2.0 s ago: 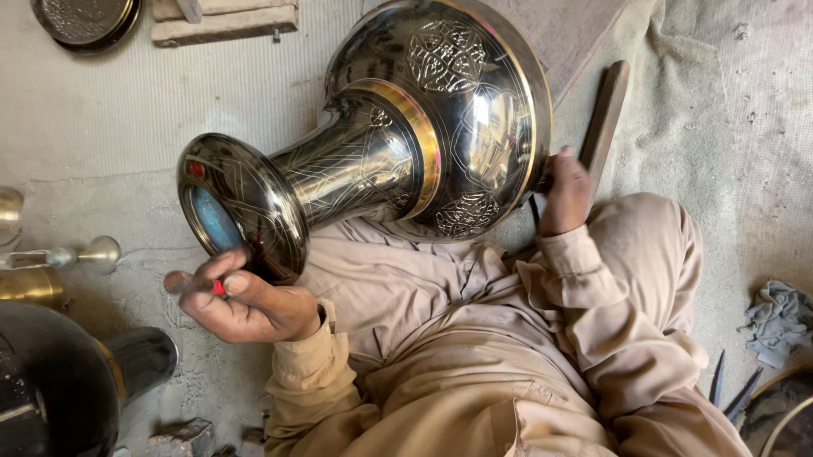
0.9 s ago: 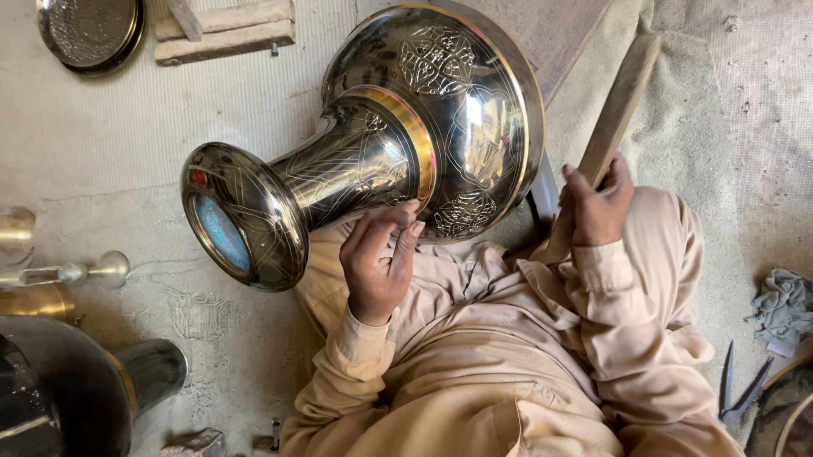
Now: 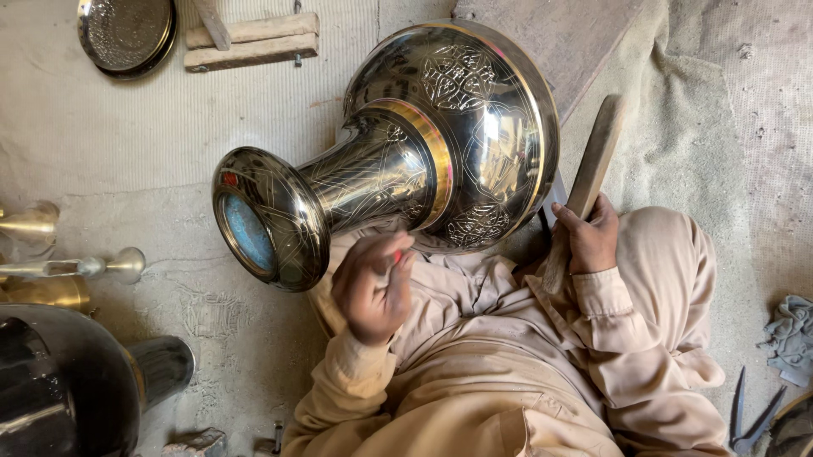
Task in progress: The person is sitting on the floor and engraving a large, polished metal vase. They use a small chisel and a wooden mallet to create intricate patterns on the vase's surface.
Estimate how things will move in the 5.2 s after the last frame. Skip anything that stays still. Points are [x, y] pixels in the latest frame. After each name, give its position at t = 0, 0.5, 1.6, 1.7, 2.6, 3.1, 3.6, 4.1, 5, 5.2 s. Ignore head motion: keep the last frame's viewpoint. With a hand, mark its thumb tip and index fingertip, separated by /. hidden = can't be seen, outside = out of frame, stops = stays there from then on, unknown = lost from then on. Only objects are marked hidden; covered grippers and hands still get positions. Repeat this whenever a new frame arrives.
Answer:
engraved polished metal vase: [413, 157] [416, 156] [464, 205] [469, 200] [426, 200] [425, 196] [423, 196] [455, 200] [463, 211] [470, 215]
small chisel with red band: [396, 256] [191, 133] [468, 440] [504, 442] [356, 360] [345, 372] [336, 376] [331, 284] [331, 169] [326, 172]
flat wooden mallet stick: [583, 190] [586, 191] [599, 148] [604, 141] [595, 189] [647, 137] stops
flat grey slab: [554, 203] [554, 203] hidden hidden hidden hidden [608, 157] [624, 175] stops
left hand: [406, 253]/[400, 243] [194, 136]/[216, 148] [450, 407]/[440, 399] [481, 408]/[472, 398] [355, 346]/[354, 331] [352, 344]/[344, 335] [348, 370]/[341, 342] [342, 270]/[356, 269] [330, 160]/[343, 146] [327, 167]/[336, 147]
right hand: [555, 204]/[568, 192] [563, 201]/[583, 174] [596, 150]/[580, 134] [593, 149]/[575, 136] [566, 191]/[588, 169] [531, 201]/[544, 171] [607, 177]/[616, 143] [612, 142]/[590, 147] [617, 172]/[580, 153] [626, 165]/[590, 138]

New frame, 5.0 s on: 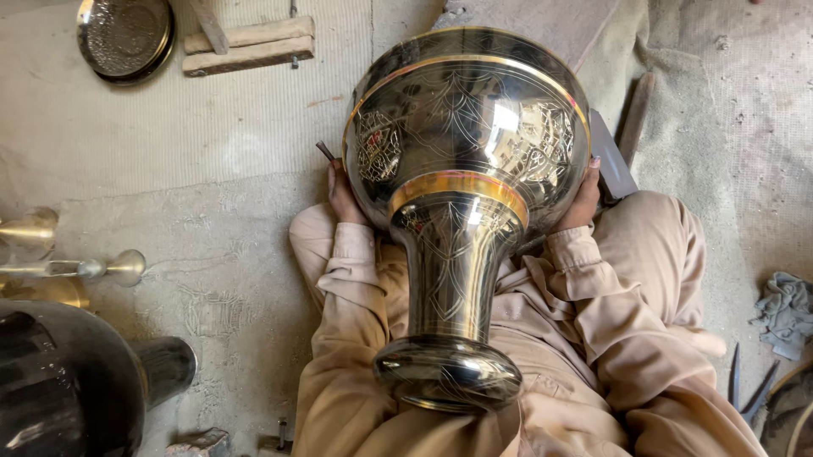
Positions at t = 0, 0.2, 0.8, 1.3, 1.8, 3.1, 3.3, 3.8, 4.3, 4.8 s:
engraved polished metal vase: [460, 197] [467, 199] [477, 180] [476, 180] [473, 174] [482, 165] [482, 158] [503, 147] [518, 144] [516, 141]
small chisel with red band: [332, 159] [327, 161] [328, 133] [321, 129] [313, 114] [317, 92] [321, 78] [348, 44] [362, 56] [378, 7]
left hand: [330, 149]/[343, 136] [328, 155]/[337, 137] [327, 124]/[342, 128] [322, 117]/[338, 122] [312, 99]/[329, 107] [319, 76]/[333, 86] [324, 60]/[335, 71] [352, 25]/[363, 36] [368, 32]/[379, 45] outside/[389, 10]
right hand: [605, 150]/[570, 136] [614, 141]/[579, 120] [595, 121]/[560, 99] [586, 109]/[551, 90] [571, 106]/[547, 100] [586, 99]/[557, 82] [584, 109]/[563, 93] [551, 266]/[543, 228] [556, 262]/[527, 239] [576, 252]/[546, 256]

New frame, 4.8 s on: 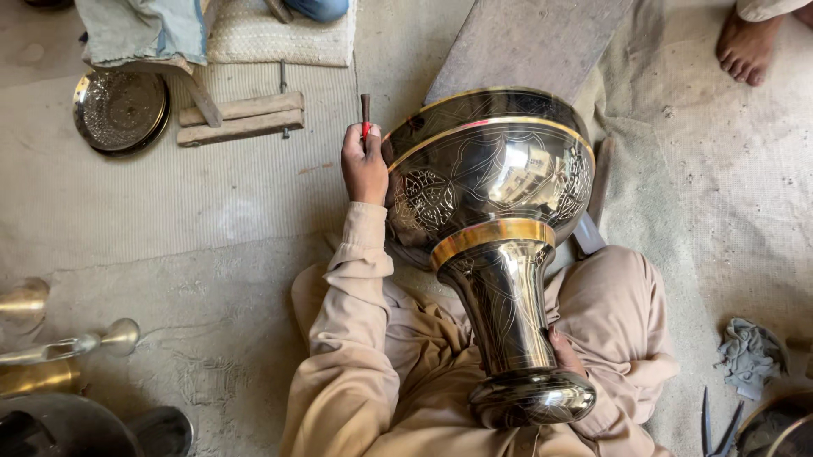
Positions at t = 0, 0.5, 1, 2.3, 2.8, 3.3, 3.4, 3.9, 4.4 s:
engraved polished metal vase: [493, 234] [491, 239] [488, 238] [507, 239] [506, 251] [511, 283] [508, 284] [497, 269] [497, 252]
small chisel with red band: [366, 127] [360, 129] [366, 130] [398, 126] [396, 141] [387, 177] [379, 179] [380, 165] [385, 129]
left hand: [375, 115]/[375, 128] [366, 121]/[366, 127] [373, 119]/[373, 125] [406, 117]/[405, 122] [404, 135]/[409, 140] [396, 175]/[401, 176] [390, 177]/[395, 177] [387, 163]/[391, 163] [394, 128]/[395, 129]
right hand: [553, 325]/[526, 328] [542, 327]/[512, 329] [530, 325]/[504, 327] [568, 324]/[541, 327] [553, 340]/[525, 340] [559, 373]/[528, 371] [555, 364]/[525, 363] [540, 340]/[512, 329] [538, 329]/[519, 299]

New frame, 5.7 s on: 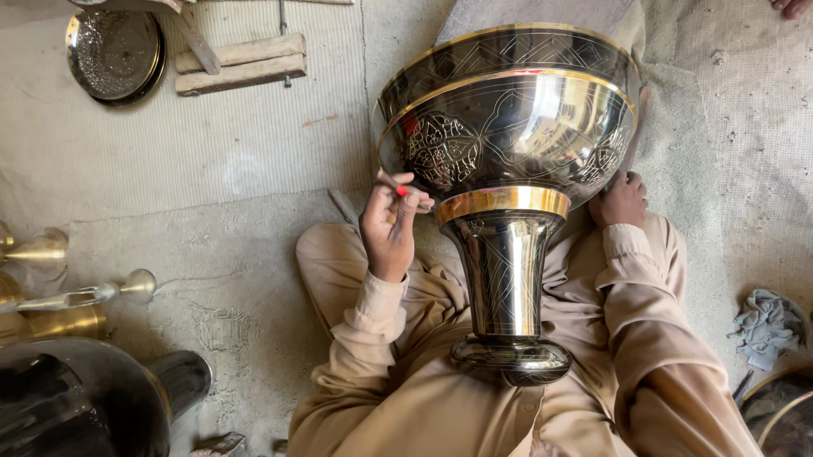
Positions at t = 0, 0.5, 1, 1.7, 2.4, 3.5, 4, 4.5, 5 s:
small chisel with red band: [400, 190] [361, 103] [384, 62] [369, 61] [405, 169] [442, 187] [512, 197] [533, 215] [537, 226]
flat wooden mallet stick: [634, 137] [634, 137] [634, 137] [634, 137] [630, 138] [683, 205] [625, 229] [631, 251] [635, 264]
left hand: [411, 195]/[410, 182] [362, 90]/[376, 101] [390, 65]/[390, 72] [379, 58]/[382, 56] [414, 173]/[418, 157] [458, 202]/[451, 175] [513, 215]/[533, 170] [522, 230]/[564, 207] [521, 237]/[562, 228]
right hand: [597, 177]/[616, 155] [572, 224]/[542, 219] [547, 269]/[507, 267] [598, 212]/[581, 216] [599, 148]/[630, 153] [629, 231]/[653, 213] [589, 276]/[608, 249] [588, 292]/[639, 258] [598, 295]/[647, 265]

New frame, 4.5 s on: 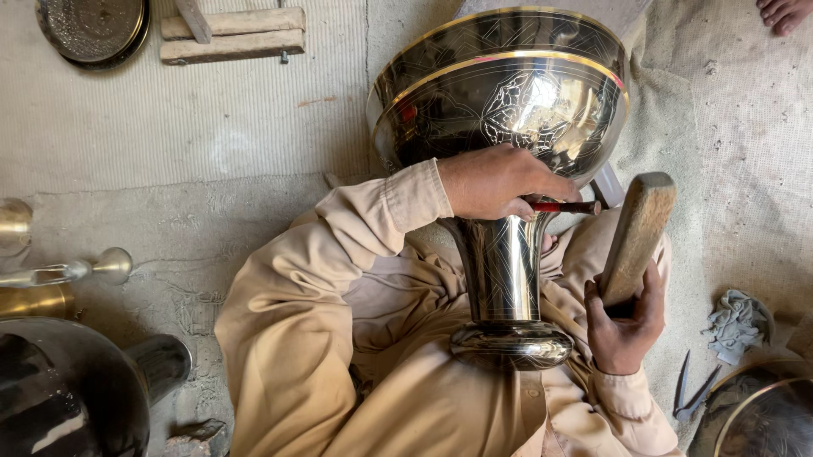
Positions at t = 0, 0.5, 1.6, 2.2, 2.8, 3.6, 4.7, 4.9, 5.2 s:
small chisel with red band: [549, 207] [553, 218] [548, 215] [547, 203] [334, 111] [368, 26] [446, 186] [448, 188] [452, 191]
flat wooden mallet stick: [633, 248] [635, 260] [635, 264] [636, 259] [622, 274] [581, 278] [581, 158] [561, 157] [616, 156]
left hand: [537, 221]/[581, 201] [535, 229]/[578, 221] [533, 230]/[571, 214] [540, 225]/[575, 199] [340, 107]/[345, 108] [376, 19]/[380, 27] [469, 186]/[439, 168] [470, 191]/[437, 173] [470, 189]/[447, 169]
right hand: [591, 286]/[644, 254] [601, 289]/[652, 261] [595, 290]/[642, 263] [591, 288]/[643, 257] [573, 297]/[594, 274] [542, 307]/[553, 279] [588, 161]/[551, 130] [547, 169]/[493, 140] [531, 167]/[477, 135]

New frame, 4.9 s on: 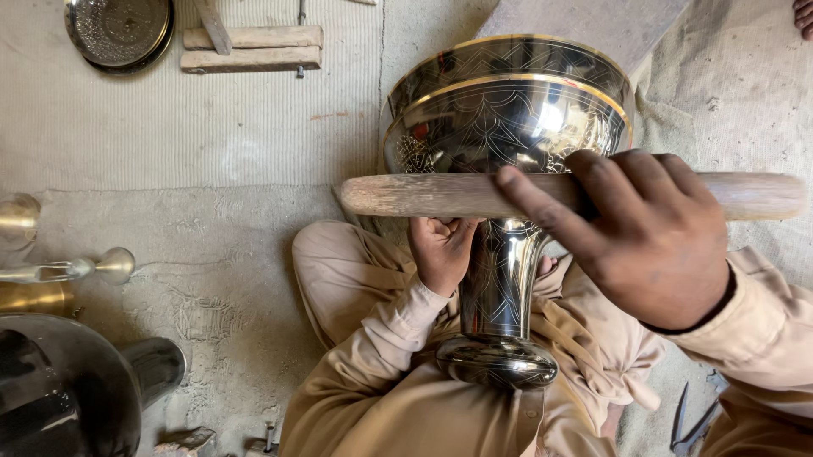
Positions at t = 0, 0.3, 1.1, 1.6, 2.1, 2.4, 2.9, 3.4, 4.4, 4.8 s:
small chisel with red band: [456, 210] [459, 213] [471, 213] hidden hidden hidden [480, 229] [480, 233] [490, 239] [433, 226]
flat wooden mallet stick: [572, 196] [619, 198] [612, 200] [648, 223] [618, 245] [623, 239] [613, 261] [618, 263] [647, 274] [656, 250]
left hand: [477, 214]/[445, 194] [477, 212]/[455, 191] [491, 213]/[475, 199] [493, 217]/[477, 205] [493, 225]/[482, 214] [495, 230]/[486, 219] [503, 234]/[493, 224] [503, 235]/[483, 226] [500, 236]/[477, 218] [474, 223]/[455, 216]
right hand: [555, 200]/[504, 171] [540, 198]/[489, 165] [560, 197]/[521, 159] [574, 211]/[529, 175] [586, 242]/[533, 218] [589, 233]/[530, 201] [598, 249]/[533, 233] [614, 247]/[542, 232] [629, 265]/[567, 249] [664, 247]/[626, 217]

